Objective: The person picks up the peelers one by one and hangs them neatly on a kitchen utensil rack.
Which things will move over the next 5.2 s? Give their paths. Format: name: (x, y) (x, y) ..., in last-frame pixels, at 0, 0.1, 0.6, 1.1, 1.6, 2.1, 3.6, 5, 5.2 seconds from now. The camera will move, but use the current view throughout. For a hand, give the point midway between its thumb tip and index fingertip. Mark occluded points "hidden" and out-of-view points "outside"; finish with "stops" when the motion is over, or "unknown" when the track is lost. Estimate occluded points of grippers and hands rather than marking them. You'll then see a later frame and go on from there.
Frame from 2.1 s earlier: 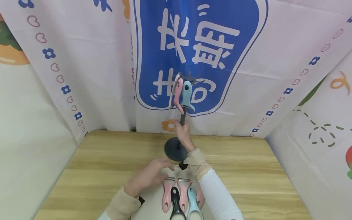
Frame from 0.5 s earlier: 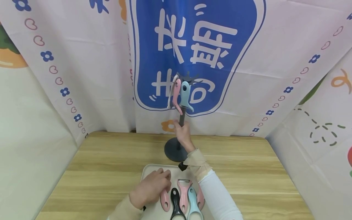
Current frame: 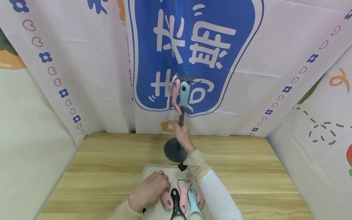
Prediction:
pink peeler: (166, 196) (166, 196) (165, 192) (166, 175) (161, 147) (156, 123) (168, 79) (175, 82) (175, 82)
left hand: (156, 192) (155, 192) (158, 189) (163, 177) (158, 148) (152, 123) (164, 81) (169, 87) (169, 88)

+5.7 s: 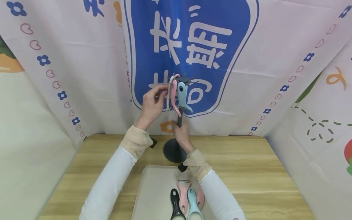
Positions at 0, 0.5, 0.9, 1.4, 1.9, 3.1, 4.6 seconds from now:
pink peeler: (200, 197) (200, 197) (200, 197) (200, 197) (202, 193) (201, 193) (205, 154)
left hand: (162, 90) (161, 104) (171, 112) (182, 120) (180, 122) stops
right hand: (169, 125) (166, 126) (177, 132) (189, 151) (194, 182) (195, 189) (200, 156)

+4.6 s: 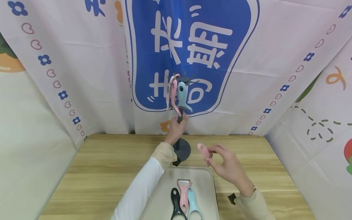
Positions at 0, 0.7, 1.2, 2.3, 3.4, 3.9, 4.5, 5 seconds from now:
pink peeler: (206, 153) (207, 120) (201, 107) (193, 97) stops
right hand: (201, 156) (201, 121) (196, 109) (188, 98) (186, 101) (190, 108) (190, 137) (188, 171)

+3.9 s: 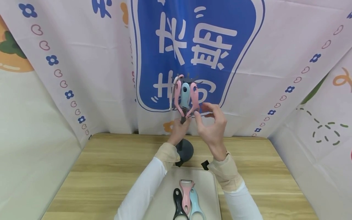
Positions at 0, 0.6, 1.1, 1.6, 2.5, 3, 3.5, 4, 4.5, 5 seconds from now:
light blue peeler: (195, 205) (195, 205) (195, 205) (196, 205) (200, 198) (205, 193) (208, 178) (208, 145) (208, 123) (210, 109)
right hand: (194, 108) (193, 137) (191, 172) (190, 199) (195, 198) (198, 190) (200, 176) (203, 146) (203, 124) (206, 111)

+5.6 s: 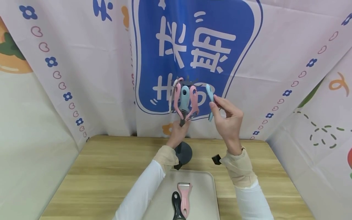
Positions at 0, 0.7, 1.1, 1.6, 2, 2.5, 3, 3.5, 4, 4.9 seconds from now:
light blue peeler: (211, 100) (204, 93) (200, 94) (200, 95) (200, 96) stops
right hand: (207, 100) (201, 94) (197, 96) (197, 97) (197, 98) (198, 100) (201, 114) (188, 144) (179, 178) (179, 199)

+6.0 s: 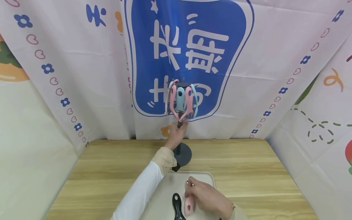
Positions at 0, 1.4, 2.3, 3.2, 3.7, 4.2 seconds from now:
pink peeler: (190, 198) (193, 171) (206, 129) (208, 106) (204, 97) (199, 90)
right hand: (184, 196) (186, 167) (202, 128) (204, 105) (202, 95) (197, 89)

